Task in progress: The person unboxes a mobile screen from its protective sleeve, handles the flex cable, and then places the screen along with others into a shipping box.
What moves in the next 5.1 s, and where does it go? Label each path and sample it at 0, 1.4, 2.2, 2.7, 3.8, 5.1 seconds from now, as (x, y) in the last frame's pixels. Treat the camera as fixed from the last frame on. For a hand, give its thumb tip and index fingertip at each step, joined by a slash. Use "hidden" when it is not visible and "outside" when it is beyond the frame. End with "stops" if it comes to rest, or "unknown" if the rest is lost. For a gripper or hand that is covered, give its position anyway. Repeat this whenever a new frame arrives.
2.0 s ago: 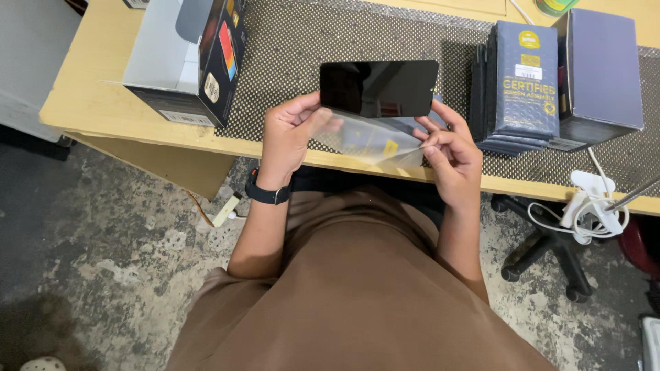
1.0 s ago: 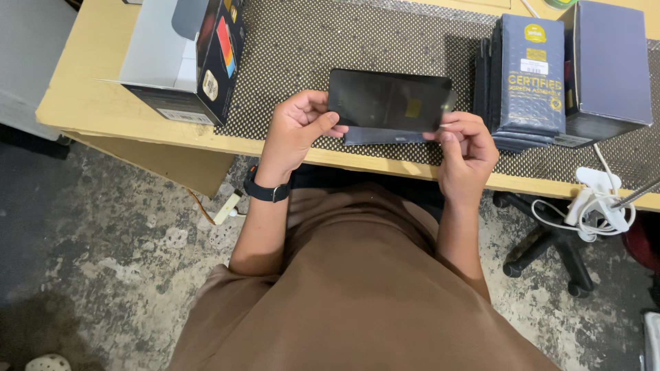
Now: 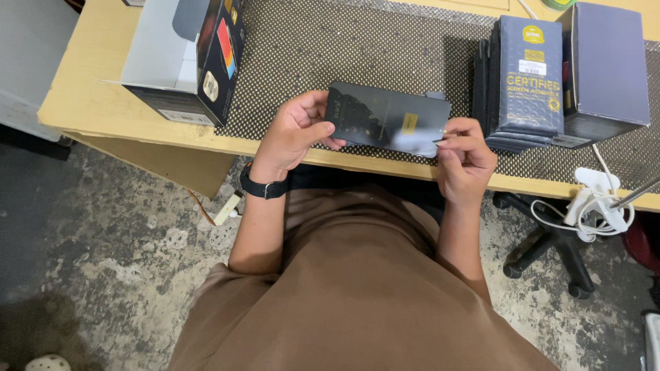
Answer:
phone screen with film and flex cable: (388, 118) (387, 144) (388, 138) (365, 82) (360, 78) (391, 83)
dark blue padded sleeve: (397, 117) (397, 117) (397, 117) (397, 117) (402, 125) (422, 116)
left hand: (339, 131)/(342, 106) (342, 126)/(348, 128) (340, 121)/(346, 122) (332, 116)/(328, 107) (332, 126)/(321, 108) (386, 136)/(391, 93)
right hand: (442, 152)/(444, 150) (463, 139)/(461, 141) (454, 163)/(456, 162) (419, 159)/(418, 144) (394, 132)/(400, 96) (368, 148)/(388, 106)

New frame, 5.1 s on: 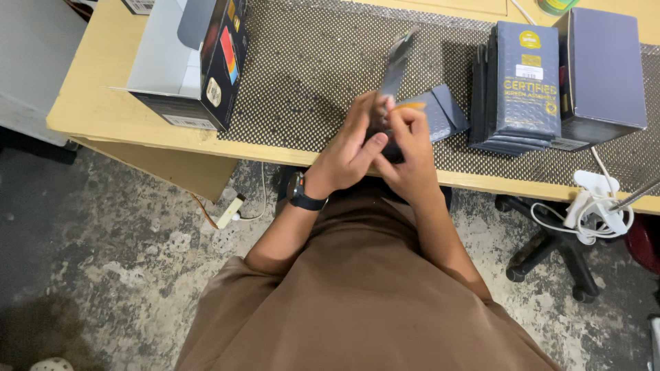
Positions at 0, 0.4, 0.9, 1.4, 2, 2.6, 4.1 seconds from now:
phone screen with film and flex cable: (390, 88) (361, 78) (355, 80) (366, 83) (393, 106) (379, 130) (375, 92)
left hand: (385, 140)/(389, 98) (357, 136)/(351, 84) (349, 164)/(351, 88) (353, 171)/(355, 94) (353, 182)/(376, 131) (374, 165)/(399, 109) (372, 131)/(377, 107)
right hand: (367, 152)/(387, 111) (368, 162)/(370, 138) (368, 157)/(369, 150) (374, 157)/(375, 147) (393, 140)/(396, 143) (399, 152)/(401, 153) (380, 149)/(388, 143)

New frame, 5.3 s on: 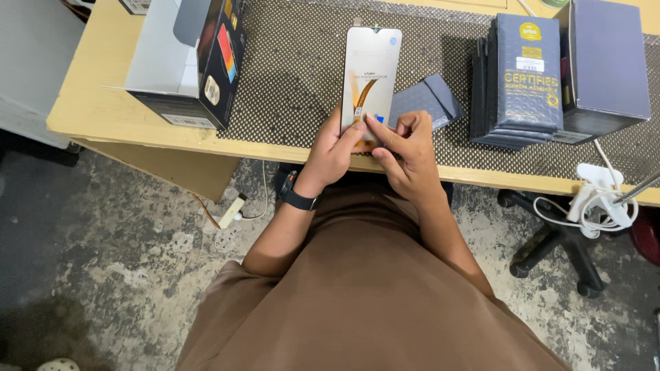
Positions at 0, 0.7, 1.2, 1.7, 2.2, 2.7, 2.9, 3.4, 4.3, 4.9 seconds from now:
phone screen with film and flex cable: (370, 85) (389, 85) (422, 94) (448, 96) (441, 94) (467, 101) (472, 102) (472, 102) (434, 96) (428, 100)
dark blue padded sleeve: (415, 111) (415, 111) (390, 115) (373, 117) (349, 118) (341, 117) (339, 115) (339, 116) (317, 131) (336, 138)
left hand: (362, 127)/(370, 109) (383, 132)/(377, 87) (404, 161)/(402, 98) (354, 154)/(356, 112) (334, 152)/(323, 113) (376, 151)/(367, 135) (382, 156)/(379, 128) (400, 153)/(403, 113) (365, 162)/(366, 96) (376, 165)/(391, 89)
right hand: (375, 156)/(371, 121) (392, 155)/(389, 109) (410, 128)/(415, 106) (436, 129)/(463, 106) (428, 126)/(453, 100) (449, 135)/(475, 118) (451, 135)/(480, 119) (452, 135)/(483, 118) (420, 126)/(444, 101) (409, 128)/(430, 105)

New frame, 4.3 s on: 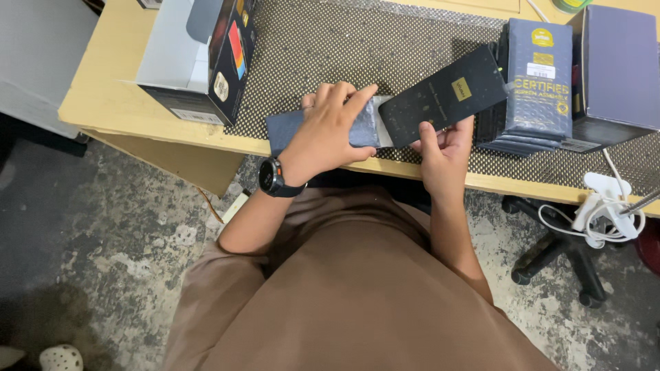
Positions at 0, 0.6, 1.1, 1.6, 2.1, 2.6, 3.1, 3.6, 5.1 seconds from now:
phone screen with film and flex cable: (443, 98) (438, 102) (393, 108) (404, 116) hidden hidden hidden hidden hidden
dark blue padded sleeve: (325, 129) (344, 137) (342, 131) (356, 132) (387, 124) (389, 158) (383, 177) (389, 179) hidden
left hand: (372, 162)/(375, 95) (382, 165)/(401, 89) (385, 155)/(391, 73) (405, 156)/(412, 88) (424, 157)/(413, 80) (380, 117)/(384, 75) (377, 150)/(383, 133) (383, 140)/(389, 119) (520, 89)/(486, 84)
right hand: (429, 127)/(454, 103) (417, 129)/(439, 107) (420, 141)/(439, 105) (432, 145)/(469, 106) (413, 161)/(455, 105) (422, 151)/(435, 108) (421, 156)/(410, 141) (406, 145)/(420, 113) (549, 139)/(568, 130)

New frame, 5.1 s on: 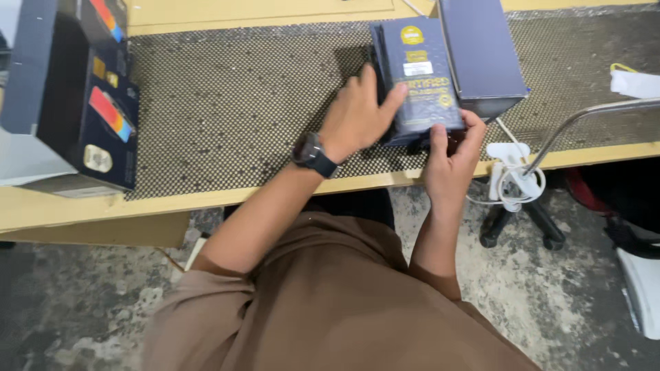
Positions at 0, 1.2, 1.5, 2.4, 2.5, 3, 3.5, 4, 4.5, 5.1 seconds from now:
stack of dark blue screen sleeves: (416, 80) (324, 79) (315, 101) (309, 103) (299, 106) stops
left hand: (404, 91)/(379, 90) (319, 136)/(278, 68) (297, 167)/(261, 101) (322, 173)/(256, 103) (322, 174)/(257, 103) (323, 172)/(258, 103) (323, 173)/(259, 104) stops
right hand: (443, 131)/(458, 118) (338, 151)/(366, 75) (331, 165)/(326, 120) (324, 166)/(333, 122) (320, 168)/(354, 106) (347, 188)/(344, 147) (353, 192)/(348, 150) (362, 194)/(353, 150) (367, 178)/(373, 155) (356, 190)/(360, 159)

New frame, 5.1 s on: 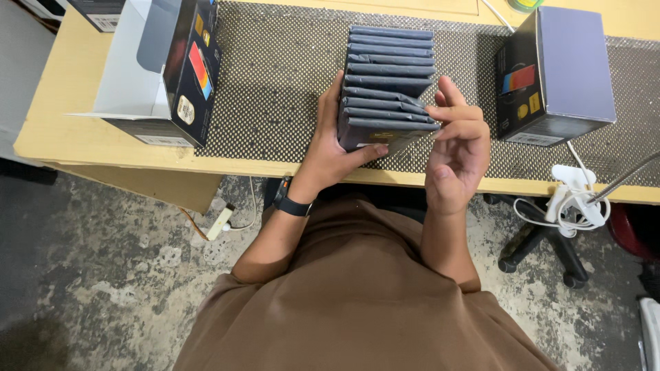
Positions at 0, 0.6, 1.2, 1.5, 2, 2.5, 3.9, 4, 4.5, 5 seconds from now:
stack of dark blue screen sleeves: (388, 88) (387, 89) (387, 90) (388, 90) (389, 92) (388, 92) (394, 77) (394, 75) (412, 81) (446, 123)
left hand: (388, 161)/(340, 78) (387, 155)/(338, 79) (387, 156)/(339, 79) (388, 157)/(340, 80) (388, 157)/(342, 80) (386, 156)/(341, 84) (357, 144)/(338, 74) (363, 145)/(344, 75) (277, 156)/(274, 129) (132, 120)/(132, 115)
right hand: (438, 173)/(442, 145) (471, 143)/(468, 116) (448, 149)/(452, 124) (451, 147)/(451, 121) (448, 131)/(453, 100) (449, 134)/(452, 86) (374, 155)/(381, 101) (373, 153)/(378, 100) (398, 136)/(404, 107) (470, 176)/(447, 97)

